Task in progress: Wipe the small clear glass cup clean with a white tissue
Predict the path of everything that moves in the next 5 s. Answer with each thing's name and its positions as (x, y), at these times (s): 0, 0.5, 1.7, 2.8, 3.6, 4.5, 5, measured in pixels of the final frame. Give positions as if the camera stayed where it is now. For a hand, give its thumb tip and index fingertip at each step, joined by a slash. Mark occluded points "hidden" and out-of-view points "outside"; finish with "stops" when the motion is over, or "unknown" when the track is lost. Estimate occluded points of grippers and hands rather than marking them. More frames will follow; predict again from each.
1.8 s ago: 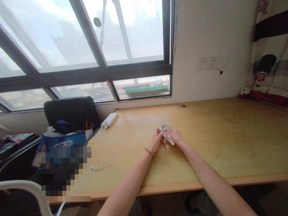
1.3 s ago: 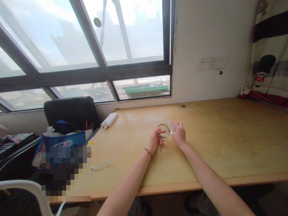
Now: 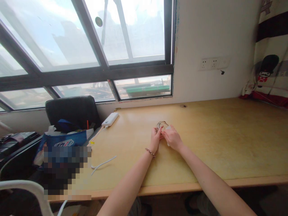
small clear glass cup: (162, 127) (164, 128) (160, 129) (159, 128) (169, 122) (165, 123) (168, 126)
white tissue: (166, 131) (168, 128) (169, 125) (163, 132) (166, 137) (164, 130) (162, 131)
right hand: (163, 133)/(161, 134) (160, 136)/(159, 129) (164, 132)/(163, 131) (162, 134)/(162, 130) (174, 123)/(169, 121) (172, 125)/(165, 124) (171, 126)/(169, 123)

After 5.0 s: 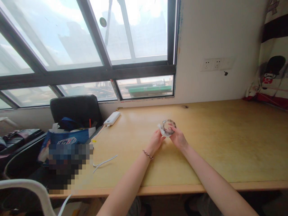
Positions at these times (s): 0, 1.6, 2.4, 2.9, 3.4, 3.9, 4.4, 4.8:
small clear glass cup: (169, 127) (170, 137) (164, 130) (163, 132) (163, 128) (168, 126) (167, 126) (166, 132)
white tissue: (163, 131) hidden (162, 130) (160, 131) (156, 127) (163, 126) (163, 125) (165, 128)
right hand: (172, 127)/(170, 124) (176, 125)/(172, 130) (170, 129)/(167, 130) (169, 128)/(165, 131) (171, 126)/(169, 131) (170, 128)/(168, 129) (166, 131)/(165, 130) (168, 130)/(163, 133)

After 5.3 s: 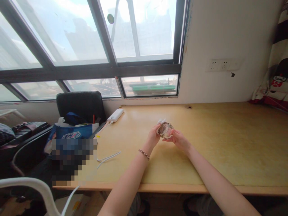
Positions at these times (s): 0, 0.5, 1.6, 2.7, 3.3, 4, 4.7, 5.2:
small clear glass cup: (166, 131) (169, 127) (168, 128) (173, 126) (171, 130) (171, 128) (171, 125) (171, 125)
white tissue: (162, 124) (165, 124) (163, 129) (172, 124) (169, 128) (166, 132) (170, 138) (169, 138)
left hand: (161, 125)/(165, 123) (165, 126)/(167, 123) (162, 125)/(166, 125) (168, 131)/(170, 124) (172, 133)/(176, 128) (165, 127)/(168, 129) (169, 132)/(170, 133) (166, 130)/(168, 133)
right hand: (173, 131)/(169, 135) (176, 126)/(172, 130) (174, 128)/(170, 132) (180, 125)/(178, 128) (173, 129)/(170, 128) (177, 128)/(176, 133) (170, 129)/(170, 131) (170, 132)/(170, 131)

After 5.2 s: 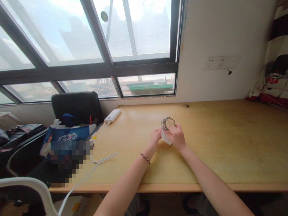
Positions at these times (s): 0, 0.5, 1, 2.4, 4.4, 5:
small clear glass cup: (168, 125) (164, 130) (164, 130) (172, 131) (165, 127) (168, 132)
white tissue: (166, 137) (161, 126) (160, 127) (166, 137) hidden (165, 142)
right hand: (167, 132)/(167, 131) (164, 137)/(164, 136) (165, 137)/(164, 136) (176, 124)/(171, 126) (165, 130)/(164, 127) (170, 128)/(169, 130)

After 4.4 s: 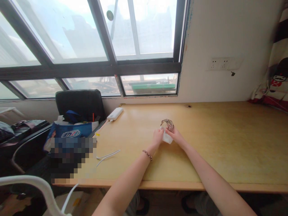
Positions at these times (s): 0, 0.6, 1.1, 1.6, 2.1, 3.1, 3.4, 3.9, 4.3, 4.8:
small clear glass cup: (167, 126) (171, 131) (171, 133) (169, 127) (171, 132) (171, 149) (171, 139) (168, 126) stops
right hand: (167, 129)/(166, 126) (172, 127)/(171, 129) (175, 124)/(170, 133) (169, 129)/(171, 128) (173, 128)/(172, 132) (169, 140)/(170, 146) (172, 131)/(171, 138) (172, 125)/(171, 129) (171, 125)/(171, 128) (171, 126)/(169, 130)

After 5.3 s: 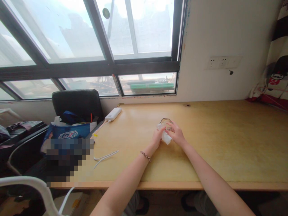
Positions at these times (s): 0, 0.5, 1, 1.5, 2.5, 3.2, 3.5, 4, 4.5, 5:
small clear glass cup: (166, 125) (166, 125) (164, 125) (175, 122) (206, 115) (206, 116) stops
white tissue: (165, 137) (164, 136) (163, 135) (166, 136) (163, 134) (163, 134) (164, 134) (164, 135) (170, 131) (170, 130)
left hand: (165, 127)/(167, 127) (162, 125)/(165, 127) (161, 125)/(163, 128) (166, 129)/(166, 130) (164, 129)/(164, 127) (163, 129)/(165, 126) (163, 131)/(165, 126) (163, 134)/(165, 126) (165, 130)/(167, 127) (164, 129)/(167, 129)
right hand: (166, 131)/(166, 123) (167, 131)/(169, 119) (167, 133)/(163, 127) (172, 128)/(172, 127) (206, 119)/(207, 118) (207, 120)/(208, 119) (208, 121)/(208, 117) (166, 133)/(167, 130) (176, 129)/(174, 128) (176, 129)/(175, 128)

